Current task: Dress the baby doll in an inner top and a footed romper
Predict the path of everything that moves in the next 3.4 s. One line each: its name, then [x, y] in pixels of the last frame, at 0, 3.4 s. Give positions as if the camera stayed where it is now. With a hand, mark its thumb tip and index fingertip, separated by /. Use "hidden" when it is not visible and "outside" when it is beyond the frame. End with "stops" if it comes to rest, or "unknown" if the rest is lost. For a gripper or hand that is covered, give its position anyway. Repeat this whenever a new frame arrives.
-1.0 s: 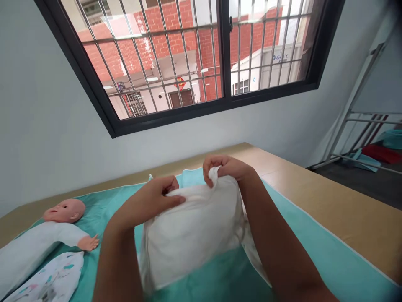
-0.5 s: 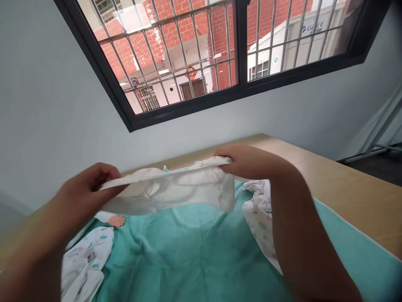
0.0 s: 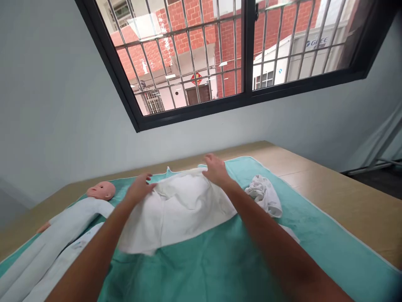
baby doll in white bodysuit: [72, 222] [184, 206]
white long-sleeved inner top: [179, 210] [164, 218]
left hand: [155, 183]/[153, 179] [162, 220]/[165, 219]
right hand: [205, 172]/[202, 162] [183, 178]/[178, 175]

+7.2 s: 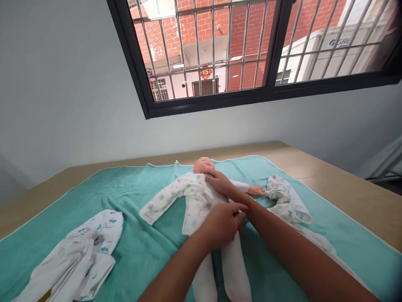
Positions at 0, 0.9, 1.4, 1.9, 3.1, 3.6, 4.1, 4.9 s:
white long-sleeved inner top: [198, 197] [200, 189] [221, 198] [221, 197] [224, 188] [227, 179] [205, 183] [210, 189]
left hand: [241, 211]/[244, 203] [244, 193]/[244, 187] [223, 174]/[224, 171] [221, 176]/[222, 172] [211, 176]/[210, 172] unknown
right hand: [208, 175]/[202, 174] [248, 166]/[245, 164] [233, 175]/[238, 175] [248, 162]/[246, 164] [250, 160]/[254, 163] [224, 157]/[225, 160] [205, 216]/[195, 204] [214, 212]/[206, 214]

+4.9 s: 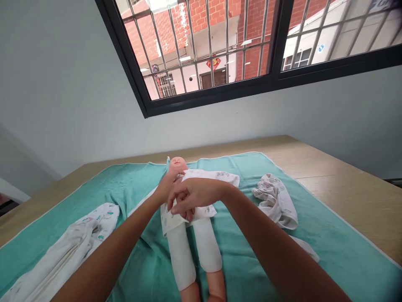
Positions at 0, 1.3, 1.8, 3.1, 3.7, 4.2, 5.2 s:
white long-sleeved inner top: [185, 189] [199, 194] stops
white baby pants with green prints: [276, 206] [276, 206] [281, 245] hidden outside outside outside
left hand: [180, 176]/[185, 173] [133, 214]/[131, 205] [159, 227]/[164, 221] [64, 295]/[128, 250] [110, 289]/[67, 290] outside outside
right hand: [173, 213]/[171, 213] [257, 185]/[254, 175] [275, 195]/[282, 195] [139, 285]/[142, 279] outside outside [192, 285]/[184, 274]

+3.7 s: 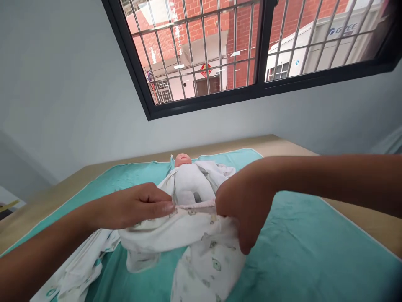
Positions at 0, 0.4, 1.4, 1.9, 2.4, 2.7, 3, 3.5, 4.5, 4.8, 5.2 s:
white baby pants with green prints: [195, 243] [197, 255] [212, 225] [210, 226] [210, 227] [212, 233] [224, 248] [232, 252] [218, 221] [216, 221] [216, 217]
left hand: [172, 210]/[146, 213] [176, 280]/[184, 259] [213, 242]/[219, 236] [197, 208]/[207, 206] [201, 224]/[215, 223] unknown
right hand: [251, 251]/[249, 229] [234, 258]/[238, 257] [215, 212]/[207, 216] [235, 253]/[213, 250] [231, 253]/[208, 244] [237, 263]/[215, 258] [227, 267]/[220, 257] [234, 252]/[224, 218] [218, 200]/[214, 190] [219, 201]/[211, 196] [227, 222]/[216, 198]

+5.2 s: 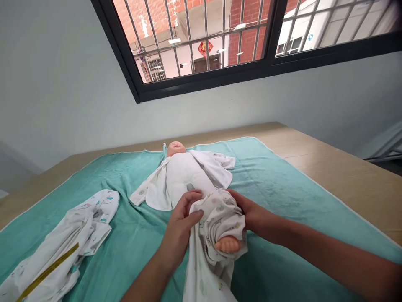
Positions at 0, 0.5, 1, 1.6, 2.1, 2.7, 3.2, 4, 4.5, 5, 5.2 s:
white baby pants with green prints: [214, 235] [207, 228] [213, 227] [208, 227] [210, 226] [206, 233] [202, 233] [200, 235] [198, 230] [204, 230] [206, 228]
left hand: [204, 211]/[202, 197] [198, 200]/[200, 191] [195, 195]/[197, 192] [196, 211]/[196, 212] [201, 211]/[195, 218] [191, 194]/[189, 202] [184, 190]/[192, 192] [180, 185]/[183, 188] [180, 188]/[189, 184] [179, 193]/[187, 192] [195, 215]/[195, 201]
right hand: [227, 228]/[214, 197] [224, 205]/[210, 194] [219, 198]/[214, 194] [203, 191]/[200, 189] [194, 199]/[194, 196] [190, 212]/[195, 204] [190, 215]/[186, 203] [199, 236]/[189, 219] [194, 204]/[184, 195] [202, 228]/[189, 215] [189, 207]/[182, 200]

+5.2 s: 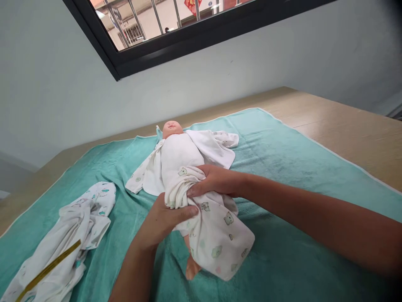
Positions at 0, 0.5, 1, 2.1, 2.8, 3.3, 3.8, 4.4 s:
white baby pants with green prints: [210, 218] [200, 219] [193, 219] [203, 220] [201, 258] [199, 265] [193, 272] [193, 269]
left hand: [196, 205]/[196, 187] [186, 192]/[190, 182] [175, 188]/[184, 179] [196, 218]/[191, 194] [185, 270]/[182, 259] [182, 277]/[180, 271] unknown
right hand: [188, 197]/[180, 188] [194, 191]/[182, 190] [189, 209]/[177, 206] [181, 211]/[169, 196] [195, 274]/[189, 249] [197, 264]/[203, 251] [174, 277]/[189, 247] [180, 259]/[185, 244]

